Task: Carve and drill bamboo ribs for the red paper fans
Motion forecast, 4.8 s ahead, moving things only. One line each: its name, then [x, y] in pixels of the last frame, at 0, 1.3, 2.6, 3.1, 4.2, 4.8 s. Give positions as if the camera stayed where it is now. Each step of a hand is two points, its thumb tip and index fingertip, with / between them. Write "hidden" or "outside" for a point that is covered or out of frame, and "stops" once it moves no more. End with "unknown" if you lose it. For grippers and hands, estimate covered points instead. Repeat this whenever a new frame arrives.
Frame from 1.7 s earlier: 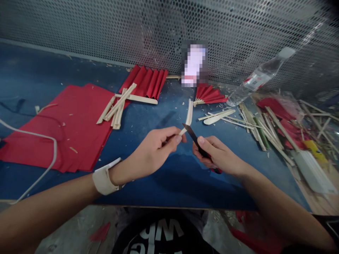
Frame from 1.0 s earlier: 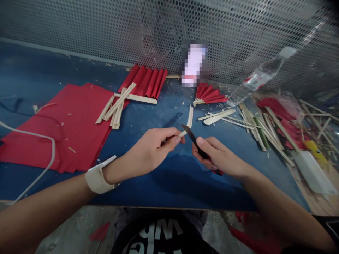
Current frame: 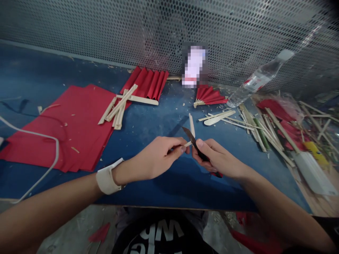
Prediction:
utility knife with black blade and red handle: [200, 150] [200, 151] [214, 141] [220, 137] [231, 131] [217, 140]
flat bamboo strip: [191, 142] [192, 146] [189, 136] [198, 150] [197, 147] [188, 131]
left hand: [185, 145]/[186, 153] [188, 149]/[187, 158] [187, 141]/[193, 145] [193, 155]/[200, 159] [190, 151]/[190, 160] [178, 136]/[176, 144]
right hand: [195, 139]/[200, 162] [195, 139]/[201, 163] [197, 143]/[205, 155] [203, 143]/[194, 140] [203, 142]/[206, 141] [199, 136]/[197, 130]

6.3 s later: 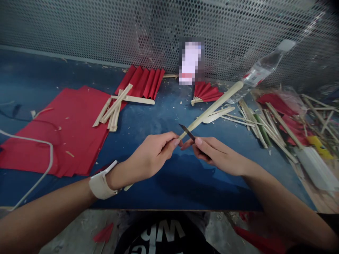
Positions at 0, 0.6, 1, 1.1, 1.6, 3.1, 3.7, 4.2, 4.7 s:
utility knife with black blade and red handle: [198, 143] [196, 144] [194, 144] [194, 143] [196, 146] [192, 152] [209, 135] [217, 132] hidden
flat bamboo strip: [183, 135] [182, 139] [181, 141] [180, 139] [180, 142] [177, 142] [181, 141] [182, 145] [188, 132]
flat bamboo strip piece: hidden hidden hidden hidden hidden hidden [185, 147] [191, 144] [183, 128]
left hand: [180, 140]/[179, 150] [180, 141]/[181, 151] [180, 141]/[181, 152] [179, 140]/[180, 151] [182, 143]/[181, 155] [182, 146]/[181, 158] [182, 143]/[182, 151] [182, 140]/[184, 153] [175, 150]/[184, 146]
right hand: [193, 137]/[183, 152] [192, 139]/[189, 156] [190, 138]/[189, 158] [190, 138]/[190, 158] [190, 139]/[199, 163] [187, 141]/[200, 164] [186, 146]/[195, 144] [195, 134]/[199, 136] unknown

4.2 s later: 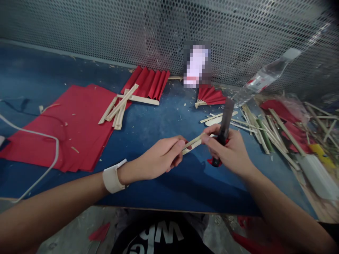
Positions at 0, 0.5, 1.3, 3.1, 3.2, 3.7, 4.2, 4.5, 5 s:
utility knife with black blade and red handle: [222, 134] hidden hidden [199, 123] stops
flat bamboo strip: [186, 145] [192, 133] [186, 114] [206, 125] [210, 126] [204, 125] [198, 121] [193, 115] [202, 121]
flat bamboo strip piece: [195, 145] [191, 130] [188, 116] stops
left hand: [187, 141]/[188, 154] [179, 150]/[188, 147] [176, 141]/[180, 138] [193, 179]/[188, 170] [203, 143]/[195, 141] [204, 150]/[194, 151] [195, 147]/[189, 146] [193, 143]/[188, 142] [195, 151]/[192, 148]

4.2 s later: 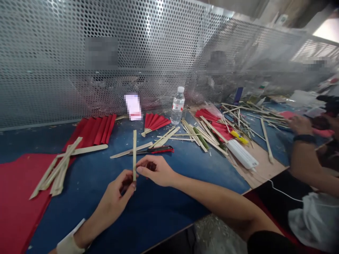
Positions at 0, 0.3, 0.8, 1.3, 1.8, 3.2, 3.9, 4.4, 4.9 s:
flat bamboo strip: [135, 157] [128, 154] [135, 157] [136, 158] [138, 158] [131, 164] [44, 203] [27, 239] [56, 221]
black and red cordless drill: hidden hidden hidden hidden hidden hidden [125, 200] [148, 199] hidden
left hand: [137, 181]/[135, 181] [132, 179]/[132, 178] [136, 185]/[136, 183] [137, 185]/[137, 184] [137, 185]/[137, 183] [138, 185]/[134, 187] [94, 169]/[97, 178] [78, 183]/[86, 195] [102, 179]/[110, 188]
right hand: [135, 170]/[134, 168] [137, 162]/[138, 163] [190, 180]/[189, 177] [196, 174]/[195, 168] [243, 166]/[245, 159] unknown

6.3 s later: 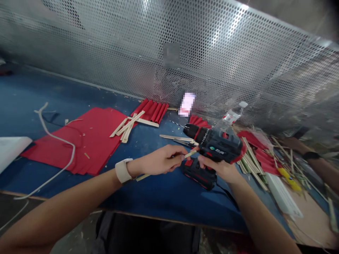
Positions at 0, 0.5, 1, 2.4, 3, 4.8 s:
flat bamboo strip: [172, 163] [170, 128] [171, 126] [172, 126] [173, 126] [186, 191]
black and red cordless drill: [217, 145] [230, 151] [233, 162] [231, 163] [229, 160] hidden
left hand: [188, 159]/[187, 163] [170, 129]/[175, 131] [172, 129]/[175, 135] [171, 132]/[177, 132] [172, 130]/[178, 134] [184, 192]/[186, 197]
right hand: [196, 155]/[193, 154] [209, 156]/[201, 155] [205, 165]/[202, 163] [203, 166]/[197, 169] [203, 164]/[199, 165] unknown

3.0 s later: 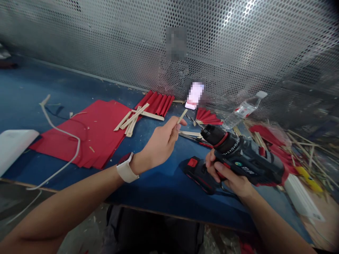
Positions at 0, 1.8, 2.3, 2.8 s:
flat bamboo strip: [181, 119] [193, 188] stops
black and red cordless drill: [246, 159] hidden [266, 212] [268, 215]
left hand: [180, 124]/[186, 128] [191, 189]/[194, 193] stops

